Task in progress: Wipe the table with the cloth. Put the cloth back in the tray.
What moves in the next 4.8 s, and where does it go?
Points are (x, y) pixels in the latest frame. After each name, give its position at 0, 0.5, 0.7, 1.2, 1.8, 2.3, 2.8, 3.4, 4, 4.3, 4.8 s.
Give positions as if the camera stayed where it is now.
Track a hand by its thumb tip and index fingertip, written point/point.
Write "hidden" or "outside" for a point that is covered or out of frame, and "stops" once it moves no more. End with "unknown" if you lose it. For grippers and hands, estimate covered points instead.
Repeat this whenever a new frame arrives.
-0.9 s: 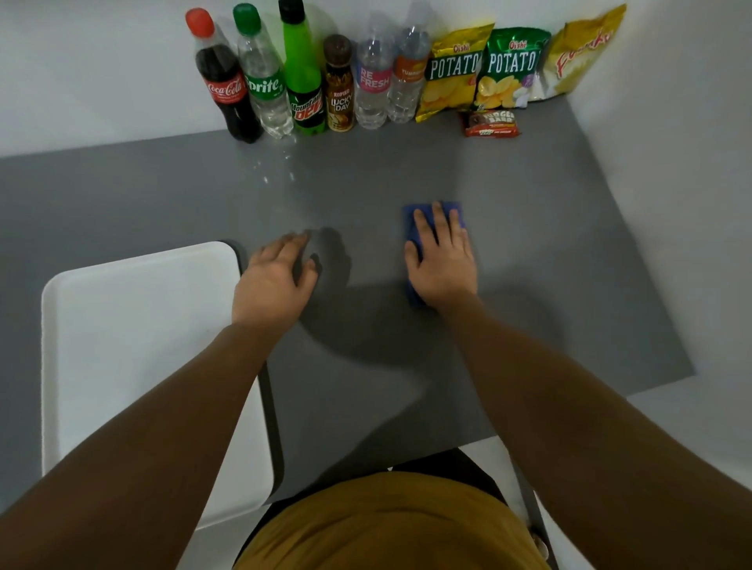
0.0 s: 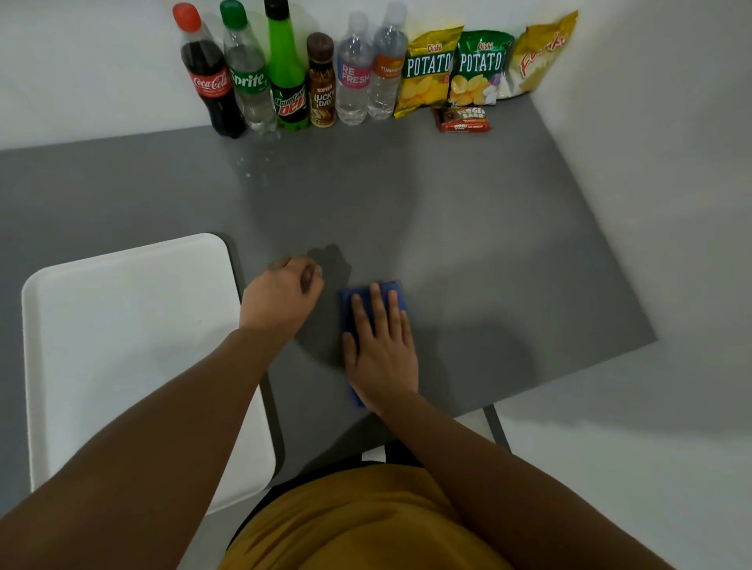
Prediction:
blue cloth: (376, 338) (377, 324) (370, 323) (318, 283) (378, 316) (320, 329) (378, 328) (340, 349) (386, 349) (394, 357) (376, 360)
left hand: (316, 269)/(310, 272) (366, 294)/(352, 276) (393, 319)/(359, 289) (339, 279)/(315, 246) (396, 317)/(391, 281) (340, 326)/(328, 290) (397, 327)/(388, 292) (361, 350)/(351, 312) (405, 353)/(399, 315) (385, 344)/(371, 320) (320, 343)/(317, 327)
right hand: (349, 332)/(361, 296) (429, 278)/(440, 254) (457, 284)/(474, 259) (457, 281)/(475, 253) (457, 284)/(475, 255) (457, 283)/(476, 255) (457, 281)/(474, 253) (458, 281)/(476, 252) (457, 282)/(474, 254) (411, 290)/(418, 279) (374, 322)/(384, 302)

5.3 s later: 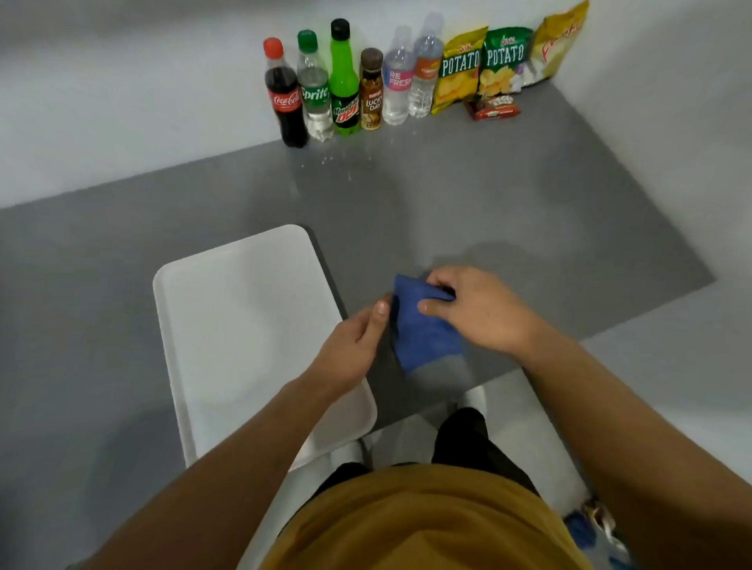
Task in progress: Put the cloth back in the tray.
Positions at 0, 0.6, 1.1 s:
blue cloth: (425, 323) (340, 382) (314, 416)
left hand: (384, 302)/(404, 305) (317, 368)/(314, 373) (299, 409)/(283, 407)
right hand: (422, 302)/(430, 300) (386, 353)/(382, 359) (358, 394)/(365, 392)

